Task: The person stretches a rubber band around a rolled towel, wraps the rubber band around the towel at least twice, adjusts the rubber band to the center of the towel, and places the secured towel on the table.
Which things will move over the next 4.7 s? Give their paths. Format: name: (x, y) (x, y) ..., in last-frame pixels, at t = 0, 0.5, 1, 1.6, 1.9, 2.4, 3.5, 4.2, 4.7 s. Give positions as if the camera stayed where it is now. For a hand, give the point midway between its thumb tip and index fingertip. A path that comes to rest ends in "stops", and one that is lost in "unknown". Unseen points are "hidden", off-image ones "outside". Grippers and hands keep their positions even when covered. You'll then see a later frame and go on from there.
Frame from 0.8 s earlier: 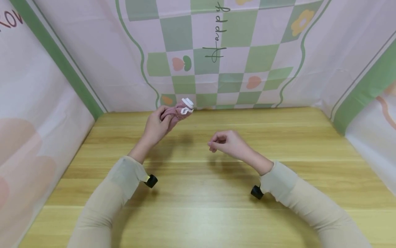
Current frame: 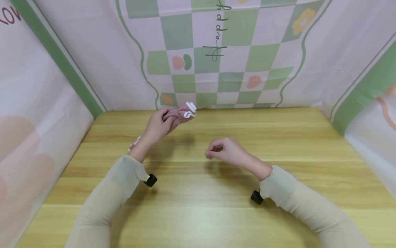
rolled pink floral towel: (173, 120) (172, 120) (178, 122) (182, 121) (183, 121) (181, 123) (186, 120) (189, 121) (189, 124)
thin tan rubber band: (194, 133) (193, 135) (193, 135) (195, 132) (196, 132) (193, 128) (202, 112) (201, 113) (200, 119)
left hand: (184, 114) (184, 114) (191, 116) (195, 114) (196, 114) (193, 112) (197, 110) (201, 114) (203, 118)
right hand: (215, 155) (215, 160) (212, 163) (210, 157) (209, 154) (202, 148) (230, 105) (224, 107) (217, 117)

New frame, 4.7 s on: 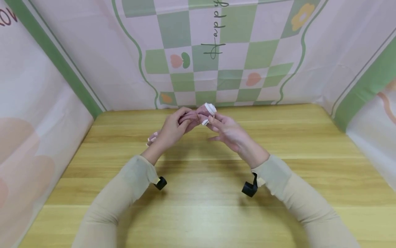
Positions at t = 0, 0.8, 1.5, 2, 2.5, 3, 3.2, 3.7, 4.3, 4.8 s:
rolled pink floral towel: (187, 123) (184, 128) (178, 131) (179, 131) (180, 132) (178, 133) (177, 132) (176, 130) (180, 130) (187, 129)
thin tan rubber band: (199, 118) (201, 126) (203, 130) (204, 130) (205, 128) (201, 128) (198, 125) stops
left hand: (202, 116) (203, 126) (207, 130) (210, 128) (210, 126) (207, 124) (203, 122) stops
right hand: (216, 115) (218, 115) (210, 128) (211, 126) (211, 124) (209, 123) (211, 120) (215, 124) (210, 126) (209, 125)

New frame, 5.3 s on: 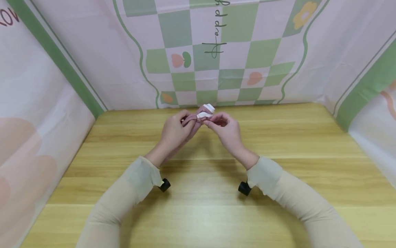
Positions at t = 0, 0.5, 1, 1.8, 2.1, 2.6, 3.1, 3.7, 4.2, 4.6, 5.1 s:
rolled pink floral towel: (188, 131) (190, 136) (192, 138) (191, 144) (191, 145) (191, 145) (197, 136) stops
thin tan rubber band: (199, 120) (201, 126) (203, 127) (205, 128) (203, 128) (206, 128) (208, 127) (206, 128) (208, 127) (209, 127) (211, 127)
left hand: (203, 119) (208, 126) (210, 125) (213, 126) (211, 127) (212, 127) (216, 130) (209, 129) (210, 129) (212, 130) (216, 127)
right hand: (216, 121) (214, 119) (217, 122) (217, 123) (217, 124) (219, 122) (222, 118) (218, 122) (218, 125) (221, 123) (224, 124)

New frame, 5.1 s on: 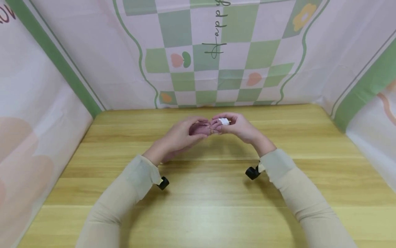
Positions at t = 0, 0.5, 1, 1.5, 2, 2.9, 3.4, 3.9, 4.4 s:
rolled pink floral towel: (196, 136) (193, 141) (193, 145) (193, 145) (194, 147) stops
left hand: (215, 128) (216, 126) (217, 129) (218, 129) (216, 132) (208, 131) (208, 135) (214, 134) (217, 134)
right hand: (224, 124) (222, 124) (221, 125) (222, 124) (223, 125) (227, 124) (231, 122) (231, 120) (229, 120)

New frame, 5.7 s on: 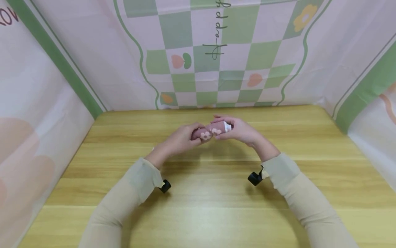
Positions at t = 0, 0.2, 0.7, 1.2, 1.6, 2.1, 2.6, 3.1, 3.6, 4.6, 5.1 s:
rolled pink floral towel: (198, 136) (198, 136) (199, 138) (198, 143) (196, 144) (195, 146) (194, 144) (195, 146) (195, 146) stops

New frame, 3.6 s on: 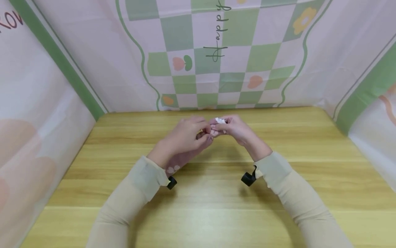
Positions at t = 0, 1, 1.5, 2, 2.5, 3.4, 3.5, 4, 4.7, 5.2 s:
rolled pink floral towel: (196, 147) (197, 148) (198, 149) (199, 148) (200, 147) (202, 141) (202, 138) (201, 136) (200, 136) (197, 136)
left hand: (218, 135) (217, 138) (214, 140) (213, 142) (211, 142) (215, 134) (216, 134) (214, 132) (214, 132) (210, 131)
right hand: (219, 125) (219, 127) (222, 127) (223, 126) (227, 125) (229, 120) (230, 119) (229, 119) (221, 123) (221, 126)

